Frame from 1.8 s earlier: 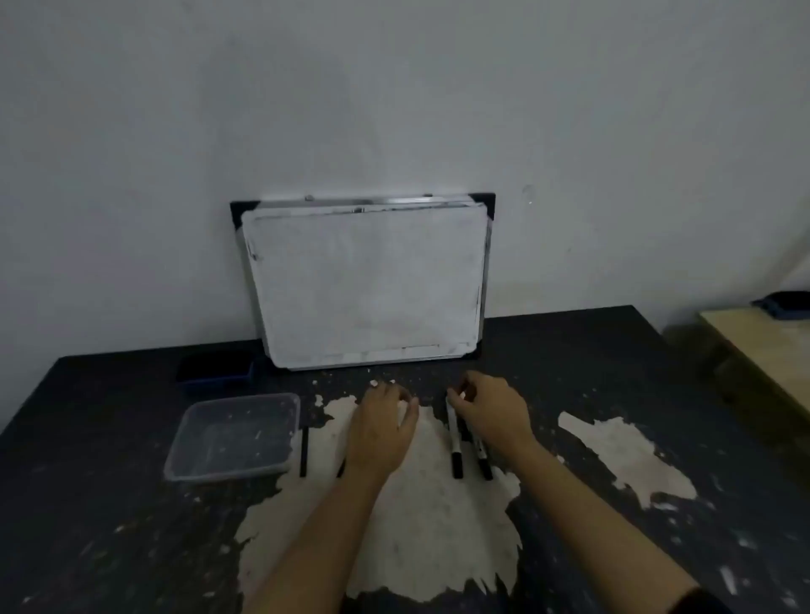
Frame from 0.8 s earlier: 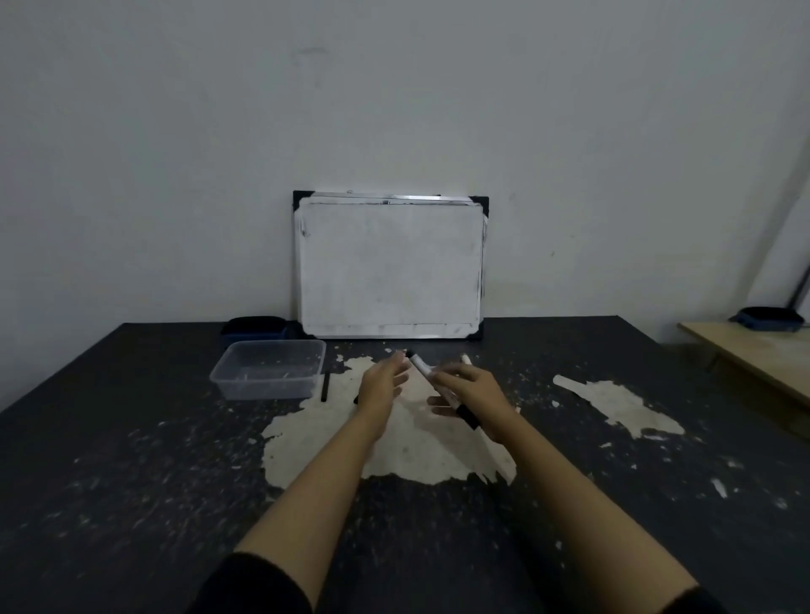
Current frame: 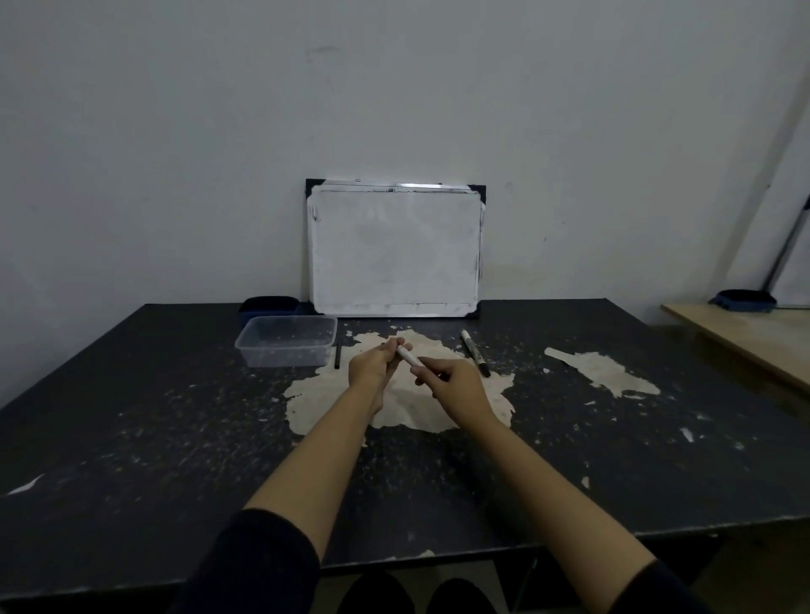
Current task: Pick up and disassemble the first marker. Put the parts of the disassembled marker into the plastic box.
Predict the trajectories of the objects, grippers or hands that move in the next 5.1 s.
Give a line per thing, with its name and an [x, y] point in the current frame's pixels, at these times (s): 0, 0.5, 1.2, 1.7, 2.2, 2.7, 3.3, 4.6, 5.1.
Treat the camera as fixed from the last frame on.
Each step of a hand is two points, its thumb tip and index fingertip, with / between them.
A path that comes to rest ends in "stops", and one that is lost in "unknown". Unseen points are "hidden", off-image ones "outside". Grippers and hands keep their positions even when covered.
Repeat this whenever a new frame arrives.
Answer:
white marker with black cap: [424, 368] [455, 371] [393, 347] [355, 318] [370, 312] [385, 330] [361, 356] [311, 356] [314, 357]
black ink cartridge: [337, 357] [337, 357] [337, 357] [337, 357] [337, 357] [337, 357] [337, 357] [350, 330] [356, 329]
black ink cartridge: hidden hidden hidden hidden [347, 361] [311, 325] [302, 348] stops
left hand: [398, 343]/[404, 346] [417, 385]/[410, 380] [353, 334]/[370, 341] [338, 347]/[351, 344] [344, 361]/[354, 365] [311, 327]/[305, 330] [350, 372]/[346, 339] [304, 367]/[307, 375] [303, 368]/[308, 375]
right hand: [415, 366]/[415, 354] [451, 374]/[445, 359] [386, 340]/[382, 334] [367, 289]/[349, 326] [364, 306]/[366, 325] [382, 321]/[381, 334] [364, 351]/[375, 357] [365, 335]/[368, 333] [381, 324]/[367, 321]

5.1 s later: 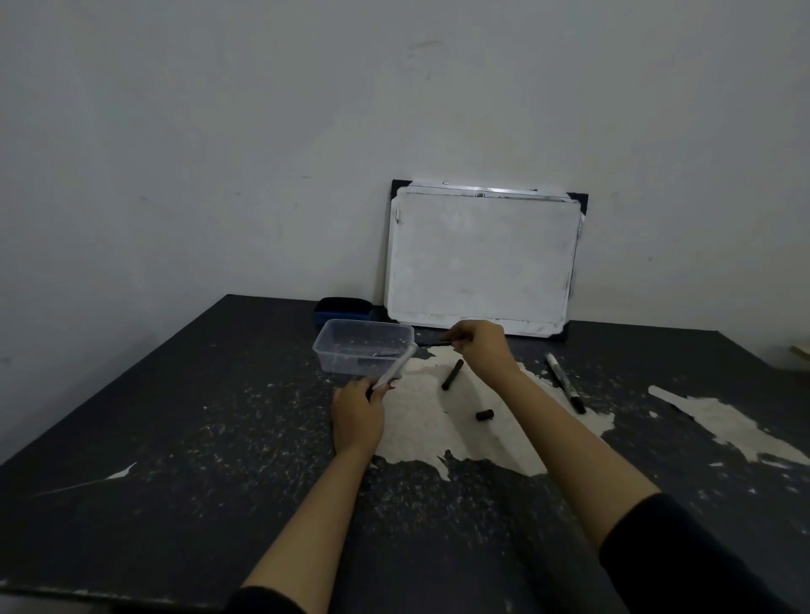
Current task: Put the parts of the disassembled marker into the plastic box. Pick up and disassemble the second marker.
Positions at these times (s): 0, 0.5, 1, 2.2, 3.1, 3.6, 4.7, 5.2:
white marker with black cap: [392, 370] [402, 371] [414, 382] [404, 375] [516, 348] [608, 387] [616, 396] [616, 396]
white marker with black cap: [564, 382] [564, 382] [564, 382] [564, 382] [564, 382] [564, 382] [551, 359] [520, 370]
small black marker end plug: [485, 415] [485, 415] [469, 383] [439, 350] [512, 300] hidden hidden hidden
small white marker end plug: [551, 358] [551, 358] [551, 358] [551, 358] [551, 358] [551, 358] [566, 332] [502, 327]
left hand: [381, 381]/[384, 388] [392, 383]/[393, 390] [402, 389]/[404, 383] [385, 387]/[388, 375] [507, 355]/[508, 362] [564, 383]/[556, 386] [553, 372]/[541, 369] [490, 318]/[501, 324]
right hand: [465, 342]/[449, 336] [458, 357]/[453, 346] [475, 392]/[472, 382] [440, 350]/[443, 348] [506, 318]/[509, 303] [586, 363]/[591, 347] [556, 338]/[555, 352] [512, 346]/[493, 350]

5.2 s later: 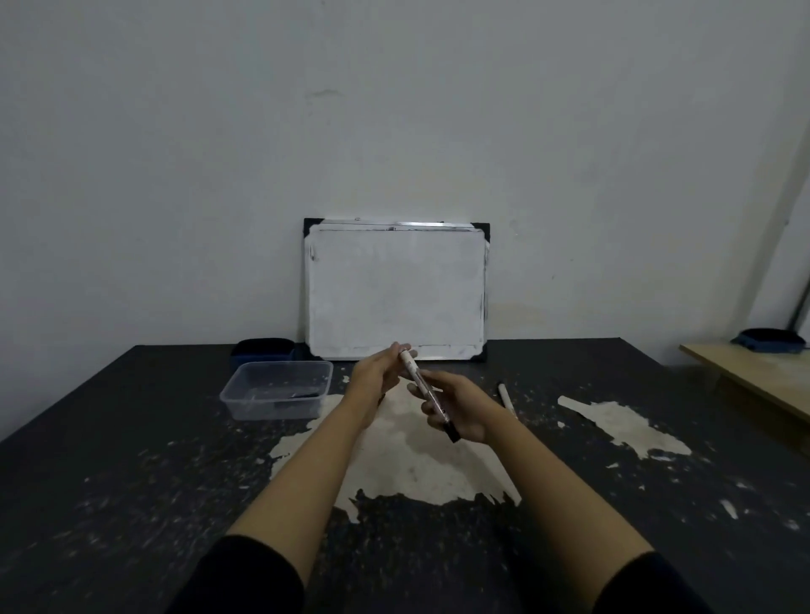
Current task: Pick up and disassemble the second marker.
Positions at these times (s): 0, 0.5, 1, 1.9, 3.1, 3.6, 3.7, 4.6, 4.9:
white marker with black cap: [430, 396] [419, 409] [418, 401] [454, 419] [417, 358] [394, 363] [384, 376] [405, 353] [406, 366]
small white marker end plug: [406, 357] [390, 375] hidden hidden [380, 478] stops
left hand: [398, 348]/[411, 353] [387, 368]/[397, 365] [396, 373]/[394, 380] [420, 423]/[404, 421] [392, 402]/[403, 407] [359, 405]/[395, 413] [358, 406]/[394, 413] [374, 397]/[392, 403] [360, 408]/[372, 417]
right hand: [420, 374]/[405, 379] [402, 386]/[393, 397] [409, 400]/[412, 384] [445, 399]/[446, 396] [407, 357]/[409, 371] [383, 368]/[386, 375] [375, 380]/[378, 383] [395, 348]/[396, 368] [402, 354]/[399, 373]

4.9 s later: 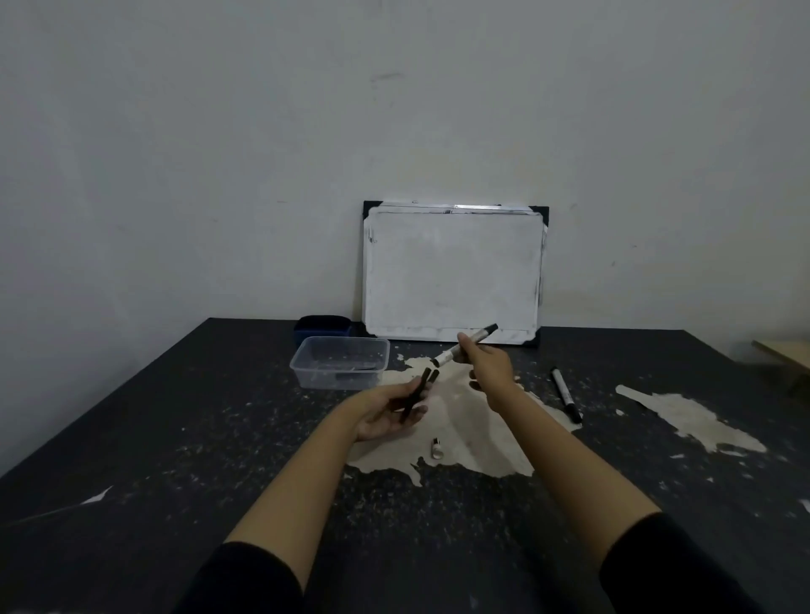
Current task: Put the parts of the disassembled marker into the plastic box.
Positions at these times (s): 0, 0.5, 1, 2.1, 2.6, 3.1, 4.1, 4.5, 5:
white marker with black cap: [464, 346] [450, 368] [439, 376] [390, 377] [390, 378] [393, 379] [394, 381] stops
black ink cartridge: [430, 382] [430, 382] [430, 382] [424, 386] [440, 335] [433, 337] [424, 350] hidden hidden
black ink cartridge: [415, 395] [351, 340] [359, 335] [368, 367] stops
small white marker end plug: [435, 448] [435, 448] [435, 448] [435, 448] [435, 448] [435, 448] [435, 448] [429, 450] [444, 348]
left hand: [421, 382]/[433, 391] [358, 338]/[344, 347] [367, 334]/[365, 338] [390, 388]/[390, 381] [386, 392]/[388, 382] [390, 394]/[393, 382] stops
right hand: [461, 333]/[456, 353] [445, 357]/[443, 377] [440, 374]/[437, 385] [427, 395]/[416, 390] [457, 322]/[460, 318] [453, 327]/[454, 325] [435, 347]/[429, 352] [426, 447]/[436, 437] [450, 353]/[451, 350]

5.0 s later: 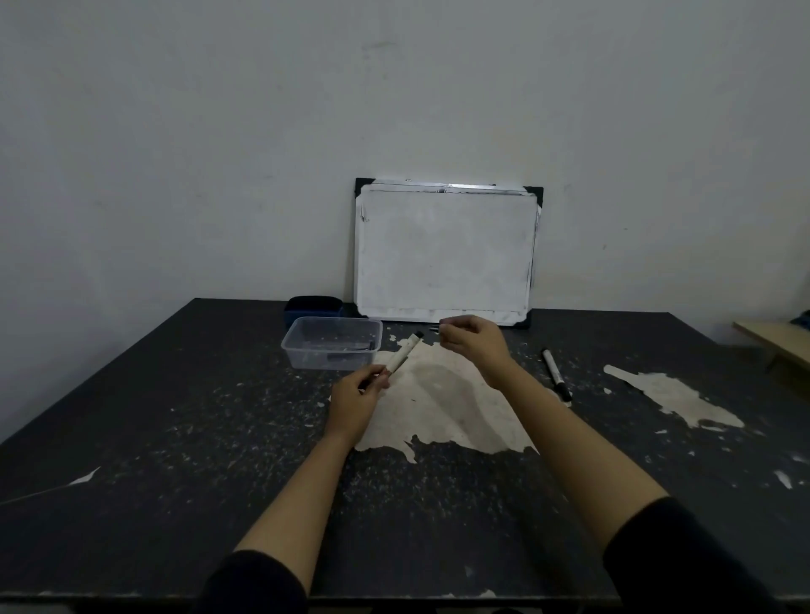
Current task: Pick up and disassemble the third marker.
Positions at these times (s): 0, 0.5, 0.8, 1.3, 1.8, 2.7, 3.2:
white marker with black cap: [392, 363] [394, 365] [390, 365] [387, 362] [391, 353] [535, 360] [544, 357]
small white marker end plug: [438, 328] [421, 336] [416, 337] [408, 332] [409, 318] hidden hidden
left hand: [384, 376]/[390, 366] [384, 377]/[389, 368] [379, 376]/[385, 367] [373, 376]/[377, 365] [383, 368]/[385, 363] [547, 361]/[533, 370] [555, 353]/[544, 367]
right hand: [444, 333]/[444, 330] [425, 336]/[421, 329] [421, 335]/[419, 329] [409, 328]/[413, 326] [415, 316]/[412, 313] [555, 382]/[561, 372] [562, 371]/[562, 364]

